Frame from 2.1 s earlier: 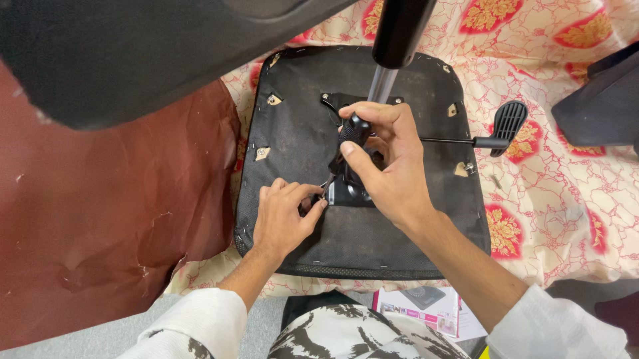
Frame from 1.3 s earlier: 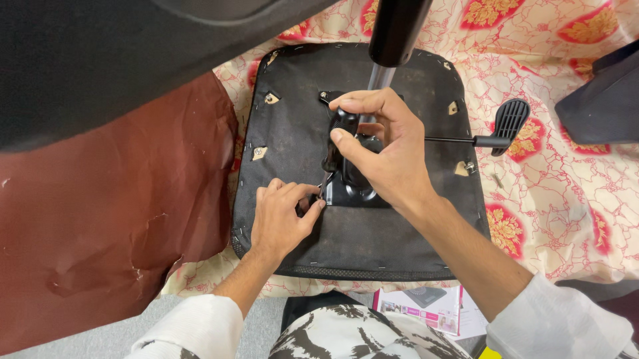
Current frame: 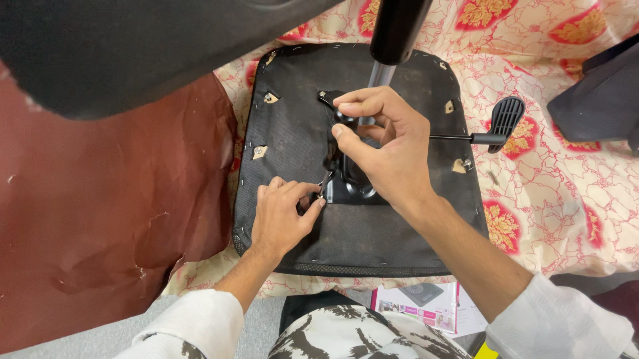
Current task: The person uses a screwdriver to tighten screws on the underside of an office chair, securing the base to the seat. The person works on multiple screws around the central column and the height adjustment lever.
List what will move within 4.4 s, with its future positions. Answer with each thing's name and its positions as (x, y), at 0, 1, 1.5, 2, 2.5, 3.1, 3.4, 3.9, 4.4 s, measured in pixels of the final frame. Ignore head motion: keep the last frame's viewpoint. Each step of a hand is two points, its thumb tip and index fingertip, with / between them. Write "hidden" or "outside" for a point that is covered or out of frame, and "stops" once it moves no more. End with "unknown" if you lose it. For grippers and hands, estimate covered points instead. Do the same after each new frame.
black-handled screwdriver: (335, 152) (331, 153) (417, 158) (427, 219) stops
right hand: (337, 128)/(345, 114) (339, 129)/(355, 111) (420, 101)/(426, 83) (392, 187)/(400, 171) (393, 189)/(400, 174) stops

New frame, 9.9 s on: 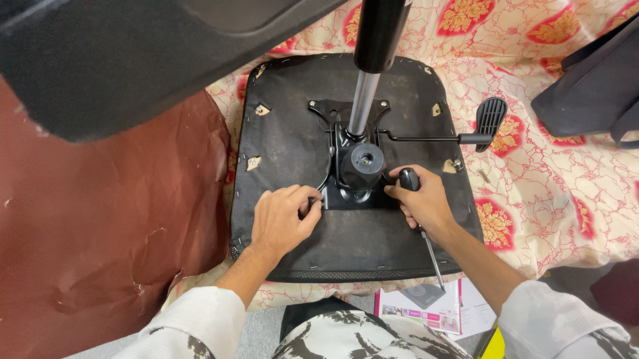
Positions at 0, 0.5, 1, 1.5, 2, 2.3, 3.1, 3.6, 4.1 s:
left hand: (317, 203)/(317, 201) (323, 203)/(316, 203) (322, 202)/(316, 203) (319, 203)/(316, 202) (317, 206)/(318, 202) (320, 203)/(317, 201) (323, 195)/(317, 192) (325, 185)/(312, 192) (324, 191)/(317, 180)

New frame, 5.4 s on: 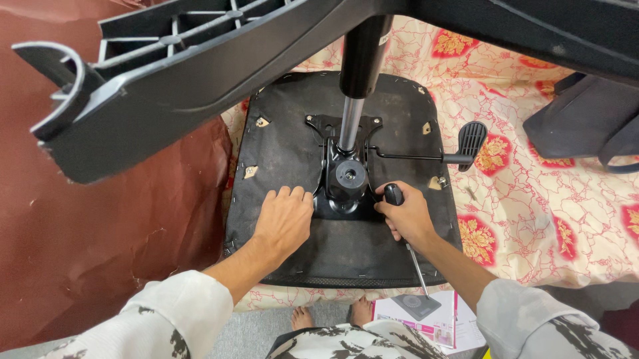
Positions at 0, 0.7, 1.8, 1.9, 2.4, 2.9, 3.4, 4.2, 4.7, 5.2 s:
left hand: (304, 213)/(305, 207) (322, 211)/(298, 207) (317, 210)/(299, 218) (320, 216)/(296, 217) (301, 212)/(300, 213) (303, 210)/(301, 210) (304, 215)/(304, 210) (308, 218)/(308, 206) (309, 212)/(302, 213) (310, 215)/(306, 204)

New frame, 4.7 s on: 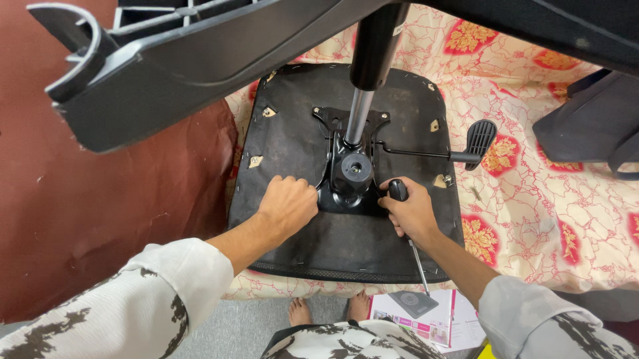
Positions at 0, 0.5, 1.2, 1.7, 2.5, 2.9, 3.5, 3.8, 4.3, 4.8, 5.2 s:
left hand: (309, 204)/(302, 204) (311, 206)/(307, 195) (305, 207)/(304, 199) (319, 204)/(302, 199) (309, 203)/(305, 199) (316, 201)/(300, 204) (313, 201)/(305, 201) (311, 202)/(304, 200) (304, 202)/(303, 200) (306, 200)/(302, 207) (327, 185)/(305, 198)

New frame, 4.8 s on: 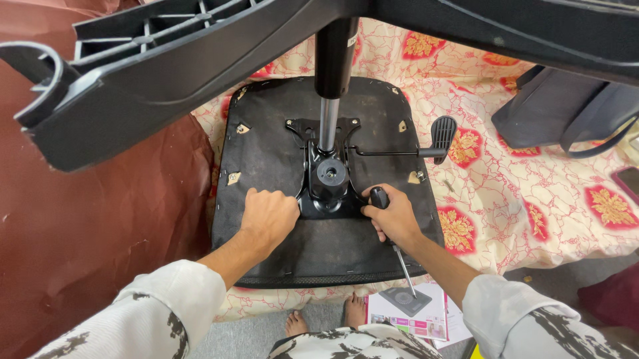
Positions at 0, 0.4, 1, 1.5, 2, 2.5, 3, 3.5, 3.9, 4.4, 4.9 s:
black-handled screwdriver: (392, 239) (394, 240) (416, 254) (468, 250) (488, 255) (498, 264) (488, 248) (476, 230) (478, 215) (478, 154) (467, 156)
small metal screw: hidden hidden (363, 219) (414, 206) (463, 213) (463, 213) (455, 212) (451, 210) (450, 197) hidden hidden
left hand: (286, 212)/(284, 219) (304, 194)/(286, 210) (361, 209)/(359, 222) (409, 210)/(404, 216) (417, 198)/(406, 176) (420, 197)/(420, 185) (419, 200)/(409, 179) (417, 202)/(420, 177) (415, 199)/(419, 175) (421, 176)/(422, 171) (444, 155)/(423, 183)
right hand: (364, 209)/(364, 198) (366, 210)/(365, 198) (369, 224)/(362, 217) (422, 212)/(421, 211) (472, 207)/(473, 209) (464, 224)/(473, 218) (464, 217)/(467, 212) (458, 213)/(459, 210) (458, 200)/(462, 194) (472, 146)/(479, 121) (461, 139)/(489, 109)

